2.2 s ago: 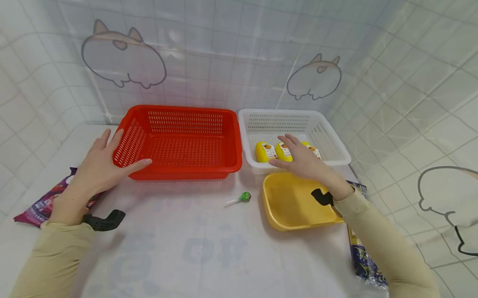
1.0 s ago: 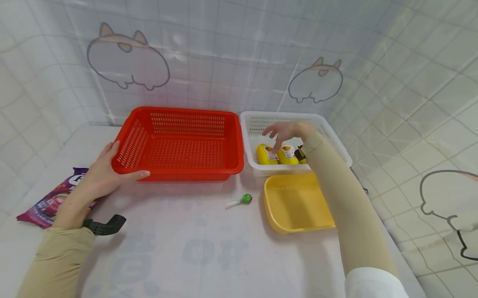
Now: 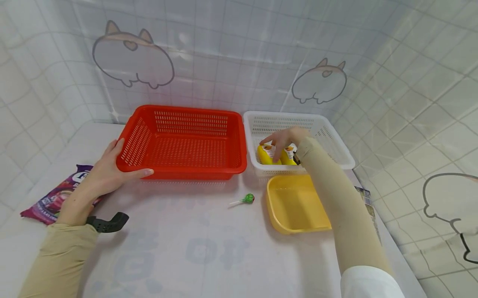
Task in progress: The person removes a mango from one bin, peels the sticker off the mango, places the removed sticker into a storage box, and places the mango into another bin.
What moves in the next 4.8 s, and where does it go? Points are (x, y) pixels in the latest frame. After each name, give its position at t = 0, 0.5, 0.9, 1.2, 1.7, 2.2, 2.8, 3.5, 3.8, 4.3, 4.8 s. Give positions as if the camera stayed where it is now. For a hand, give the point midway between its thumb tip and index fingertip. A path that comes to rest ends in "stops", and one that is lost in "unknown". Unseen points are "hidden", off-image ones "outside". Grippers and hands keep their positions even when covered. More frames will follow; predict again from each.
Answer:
yellow mango: (267, 155) (265, 155) (265, 154) (265, 153) (266, 146) (270, 142) (273, 142) (275, 145) (274, 147) (268, 157) (254, 170)
white fruit label sticker: (270, 151) (267, 150) (266, 150) (265, 148) (266, 140) (271, 136) (274, 136) (277, 140) (277, 142) (271, 152) (257, 166)
right hand: (260, 152) (258, 154) (256, 154) (256, 152) (256, 144) (259, 139) (263, 138) (266, 140) (266, 142) (258, 152) (244, 166)

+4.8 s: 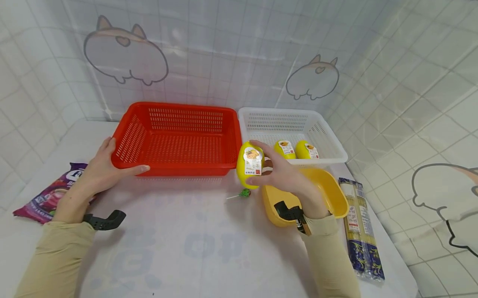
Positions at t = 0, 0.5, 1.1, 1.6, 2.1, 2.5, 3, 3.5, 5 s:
yellow mango: (250, 165) (230, 184) (214, 198) (203, 215) (203, 217) stops
white fruit label sticker: (253, 161) (232, 181) (215, 196) (203, 213) (202, 214) (204, 213) (205, 212) (208, 212) (210, 211)
left hand: (123, 149) (124, 149) (122, 149) (115, 151) (113, 139) (164, 167) (190, 213) (199, 214) (202, 213)
right hand: (240, 162) (220, 182) (203, 198) (190, 214) (190, 216) (194, 214) (194, 213) (196, 209) (208, 204)

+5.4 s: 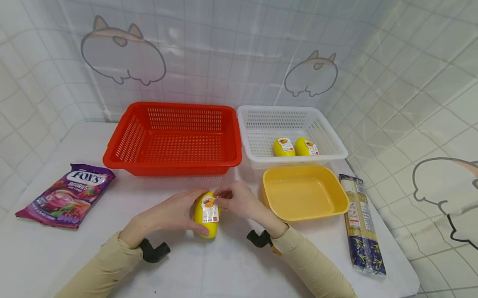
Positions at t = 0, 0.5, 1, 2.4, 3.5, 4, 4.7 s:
white fruit label sticker: (211, 209) (211, 210) (211, 210) (212, 211) (211, 209) (225, 193) (237, 184)
right hand: (207, 202) (206, 203) (207, 203) (207, 203) (208, 199) (221, 187) (233, 178)

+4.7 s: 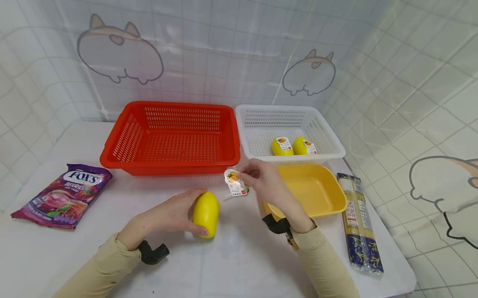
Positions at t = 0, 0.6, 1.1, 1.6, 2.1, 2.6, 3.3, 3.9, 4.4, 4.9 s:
white fruit label sticker: (235, 183) (246, 173) (251, 166) (255, 167) (263, 170) (272, 173) (276, 178) (277, 189) stops
right hand: (231, 177) (244, 170) (248, 168) (252, 170) (261, 172) (269, 175) (273, 181) (273, 192) (272, 194) (273, 196)

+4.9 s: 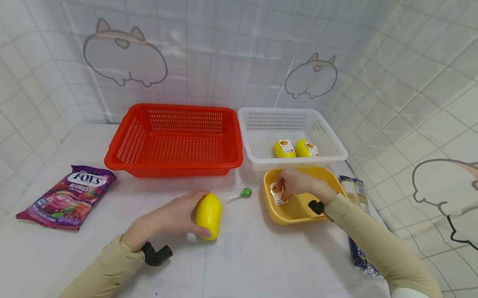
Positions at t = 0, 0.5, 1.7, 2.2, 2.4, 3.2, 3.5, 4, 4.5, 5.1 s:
right hand: (275, 198) (275, 198) (274, 198) (275, 198) (275, 198) (278, 196) (282, 195) (281, 192) (277, 189) (260, 190)

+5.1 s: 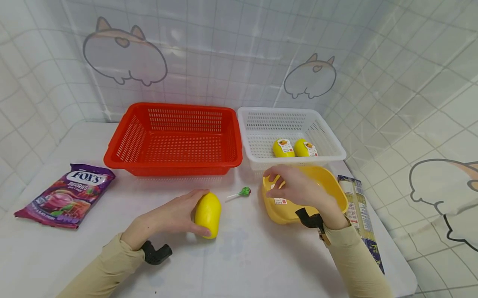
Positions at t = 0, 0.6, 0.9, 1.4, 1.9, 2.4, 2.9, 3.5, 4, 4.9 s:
left hand: (203, 213) (203, 213) (203, 213) (201, 214) (200, 215) (200, 215) (193, 211) (171, 191) (134, 161) (110, 148)
right hand: (259, 189) (233, 196) (223, 200) (213, 208) (206, 210) (200, 208) (200, 209) (201, 209) (201, 209) (198, 212)

